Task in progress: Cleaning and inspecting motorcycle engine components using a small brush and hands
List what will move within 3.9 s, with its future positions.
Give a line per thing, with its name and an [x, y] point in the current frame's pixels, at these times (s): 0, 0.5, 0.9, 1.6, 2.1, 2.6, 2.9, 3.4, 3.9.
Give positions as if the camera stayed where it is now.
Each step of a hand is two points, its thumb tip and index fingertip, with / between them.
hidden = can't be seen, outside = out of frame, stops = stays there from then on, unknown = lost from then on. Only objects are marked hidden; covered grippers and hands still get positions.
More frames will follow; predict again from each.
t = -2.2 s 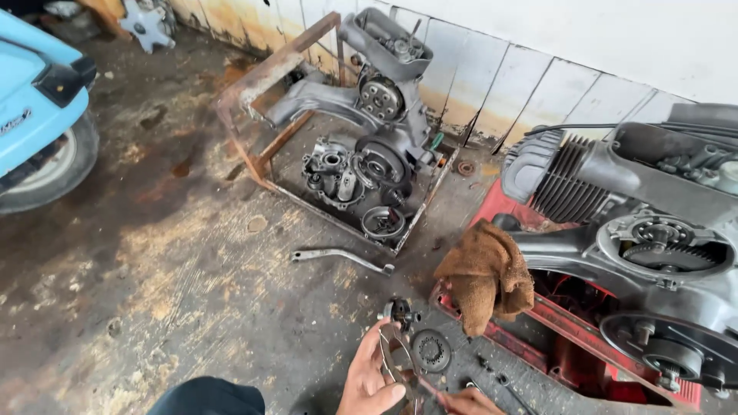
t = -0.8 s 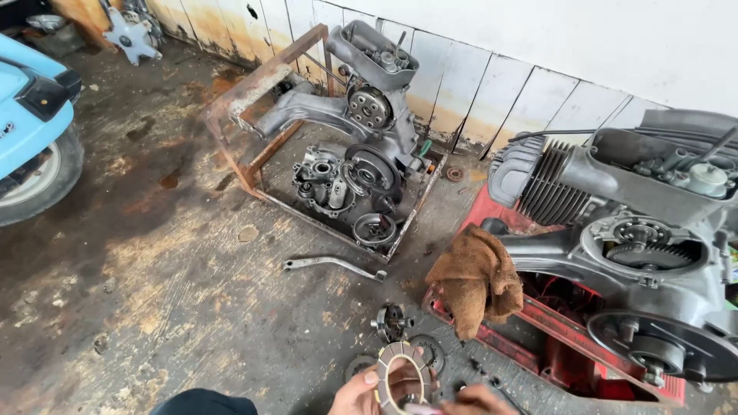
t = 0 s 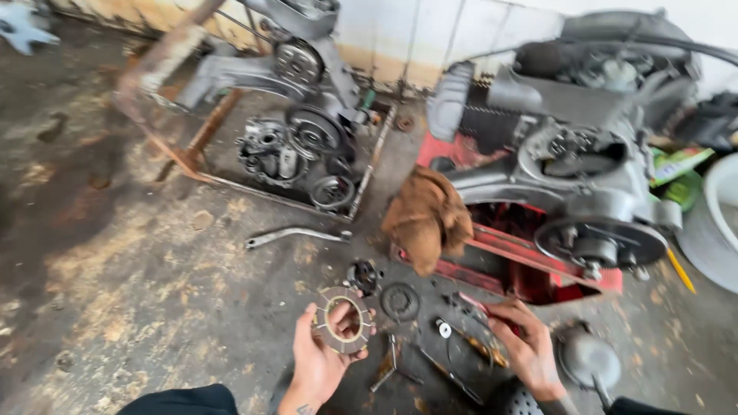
segmented clutch friction ring: [343, 319] [372, 387] [420, 345] [479, 320] [469, 301] [504, 304] [516, 304] [510, 304] [509, 282]
small pink-handled brush: [490, 312] [431, 412] [487, 334] [547, 296] [517, 275] [528, 274] [530, 269] [536, 281] [533, 280]
left hand: [311, 305]/[359, 294] [349, 371]/[385, 355] [395, 331]/[424, 316] [434, 297]/[475, 271] [444, 291]/[478, 262] [491, 311]/[497, 252] [524, 319]/[515, 246] [502, 315]/[496, 260] [507, 298]/[492, 252]
right hand: [494, 325]/[484, 314] outside/[428, 414] [485, 348]/[484, 337] [554, 310]/[537, 290] [520, 287]/[513, 275] [528, 288]/[522, 277] [533, 283]/[531, 270] [543, 297]/[534, 279] [538, 297]/[532, 283]

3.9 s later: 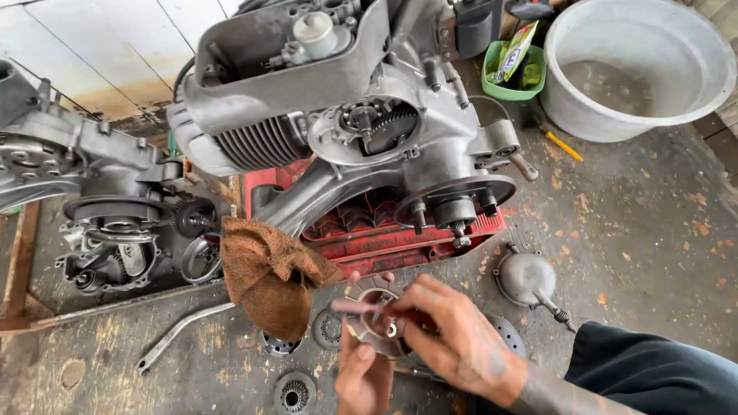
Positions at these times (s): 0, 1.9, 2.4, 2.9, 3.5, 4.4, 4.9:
segmented clutch friction ring: [378, 316] hidden hidden [416, 326] [357, 384] [331, 355] [296, 350]
small pink-handled brush: [392, 312] hidden hidden [516, 288] [388, 326] [404, 335] [404, 349]

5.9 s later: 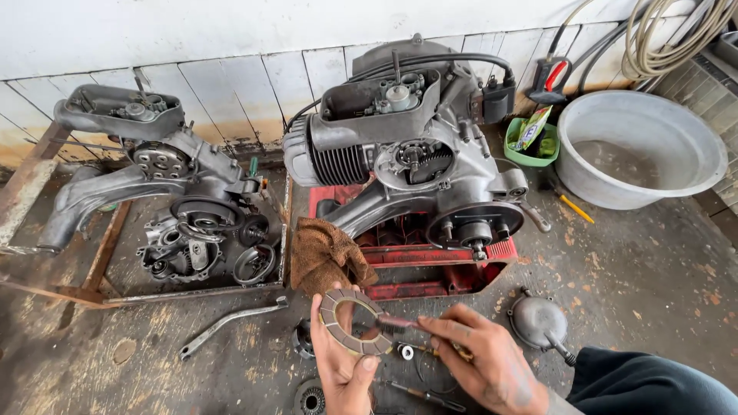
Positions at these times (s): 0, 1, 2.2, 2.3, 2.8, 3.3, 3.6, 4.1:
segmented clutch friction ring: [356, 323] [363, 336] [367, 353] [369, 351] [367, 354] [375, 360] [379, 363] [382, 369]
small pink-handled brush: [434, 330] [436, 341] [440, 346] [432, 355] [433, 355] [447, 338] [443, 344] [449, 333]
left hand: [375, 360]/[318, 298] [326, 344]/[361, 299] [325, 340]/[384, 316] [325, 336]/[383, 320] [351, 335]/[375, 318] [331, 338]/[400, 324] [333, 342]/[397, 336] [342, 342]/[408, 333]
right hand: [438, 357]/[415, 329] [439, 356]/[421, 338] [434, 359]/[420, 349] [435, 362]/[418, 350] [433, 364]/[414, 349] [442, 347]/[428, 336] [444, 350]/[424, 336] [449, 340]/[434, 328]

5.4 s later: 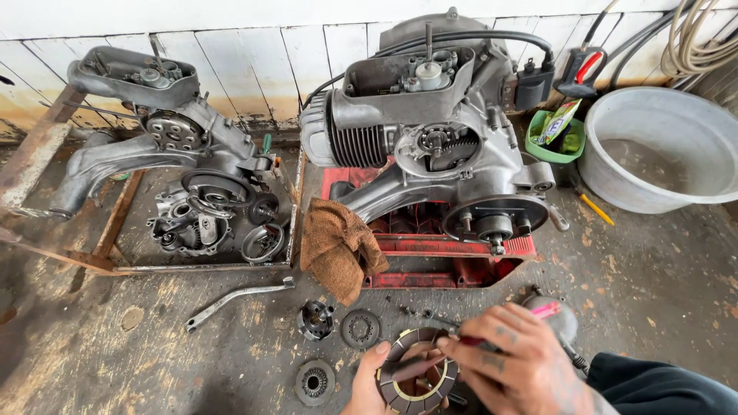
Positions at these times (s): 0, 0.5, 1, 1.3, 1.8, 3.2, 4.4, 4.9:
segmented clutch friction ring: [417, 371] [421, 364] [418, 355] [402, 335] [352, 323] [361, 311] [401, 371] outside
small pink-handled brush: [467, 345] [461, 345] [466, 347] [465, 343] [449, 340] [442, 336] [475, 356] [449, 383]
left hand: [382, 344]/[439, 347] [387, 342]/[435, 341] [381, 345]/[426, 331] [383, 353]/[391, 292] [375, 361]/[324, 295] [382, 345]/[334, 285] [432, 411]/[368, 328] outside/[373, 363]
right hand: [466, 351]/[447, 333] [460, 359]/[440, 338] [461, 360]/[444, 344] [466, 355]/[447, 337] [448, 353]/[431, 336] [436, 345]/[423, 335] [471, 362]/[458, 357] [453, 390]/[437, 380]

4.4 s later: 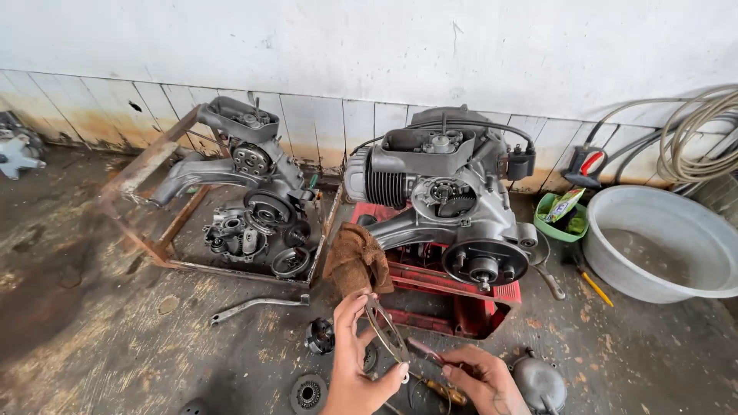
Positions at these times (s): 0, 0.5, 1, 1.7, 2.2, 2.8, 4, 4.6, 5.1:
segmented clutch friction ring: [386, 330] [374, 345] [326, 319] [331, 297] [342, 304] [345, 312] [359, 335] [370, 343] [369, 334]
small pink-handled brush: [450, 364] [423, 373] [398, 327] [395, 321] [400, 333] [414, 320] [421, 312] [416, 324] [415, 334]
left hand: [403, 365]/[370, 294] [380, 393]/[370, 297] [312, 335]/[322, 282] [310, 299]/[333, 268] [314, 303]/[348, 283] [316, 307]/[359, 289] [332, 316]/[376, 316] [347, 328]/[383, 330] [350, 337]/[379, 311]
right hand: [446, 368]/[436, 364] [425, 378]/[414, 369] [401, 341]/[396, 327] [394, 332]/[391, 320] [399, 339]/[396, 327] [410, 327]/[406, 315] [416, 322]/[410, 310] [416, 328]/[409, 317] [414, 331]/[411, 322]

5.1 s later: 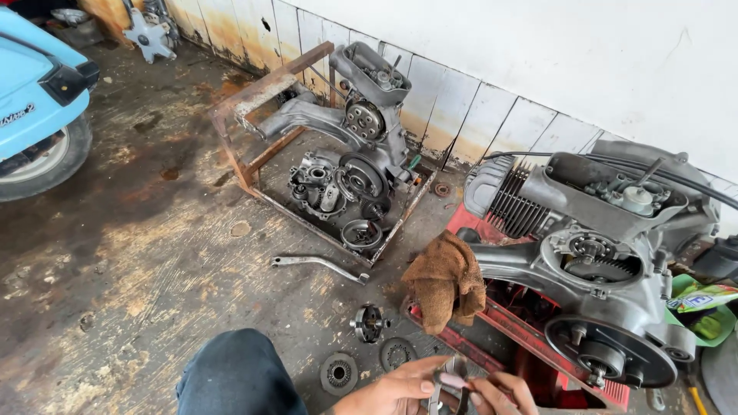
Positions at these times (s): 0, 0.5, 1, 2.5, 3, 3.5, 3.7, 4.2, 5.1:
segmented clutch friction ring: [447, 390] [433, 351] [423, 353] [425, 354] [421, 358] [418, 355] stops
small pink-handled brush: [482, 391] [459, 388] [454, 389] hidden hidden [457, 396] [452, 394] stops
left hand: [429, 389]/[463, 364] [438, 384]/[431, 315] [430, 392]/[418, 322] [434, 388]/[420, 322] [433, 393]/[419, 330] [429, 390]/[408, 322] [428, 389]/[415, 318] [419, 382]/[415, 314] [424, 385]/[422, 322]
right hand: [482, 387]/[482, 376] [455, 401]/[455, 392] [455, 402]/[453, 391] unknown

